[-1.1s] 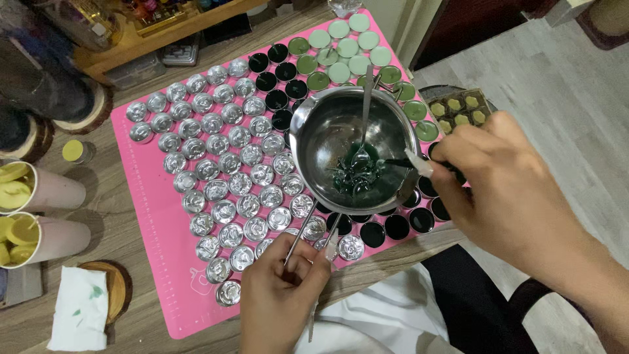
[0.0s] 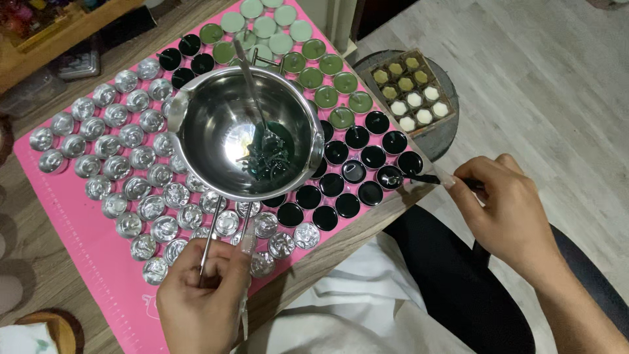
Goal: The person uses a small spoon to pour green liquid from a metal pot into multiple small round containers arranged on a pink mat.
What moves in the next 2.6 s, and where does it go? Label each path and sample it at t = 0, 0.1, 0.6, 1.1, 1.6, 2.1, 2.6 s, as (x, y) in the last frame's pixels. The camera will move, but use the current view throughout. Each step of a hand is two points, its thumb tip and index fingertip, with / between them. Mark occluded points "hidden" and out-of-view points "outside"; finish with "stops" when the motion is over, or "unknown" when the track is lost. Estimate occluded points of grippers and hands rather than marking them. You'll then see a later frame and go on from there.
stainless steel melting pot: (247, 133) (247, 133) (247, 136) (258, 138) (267, 144) (266, 145) (238, 136)
small black spoon: (434, 180) (430, 180) (425, 177) (415, 147) (297, 168) (314, 141) (427, 168)
left hand: (243, 254)/(237, 259) (242, 255)/(236, 259) (243, 259)/(238, 261) (253, 256)/(247, 263) (261, 257)/(255, 268) (260, 259)/(253, 270) (236, 255)/(232, 259)
right hand: (447, 182)/(454, 186) (443, 182)/(451, 185) (441, 182)/(447, 183) (412, 153)/(419, 148) (307, 175)/(307, 163) (340, 142)/(352, 139) (430, 171)/(431, 168)

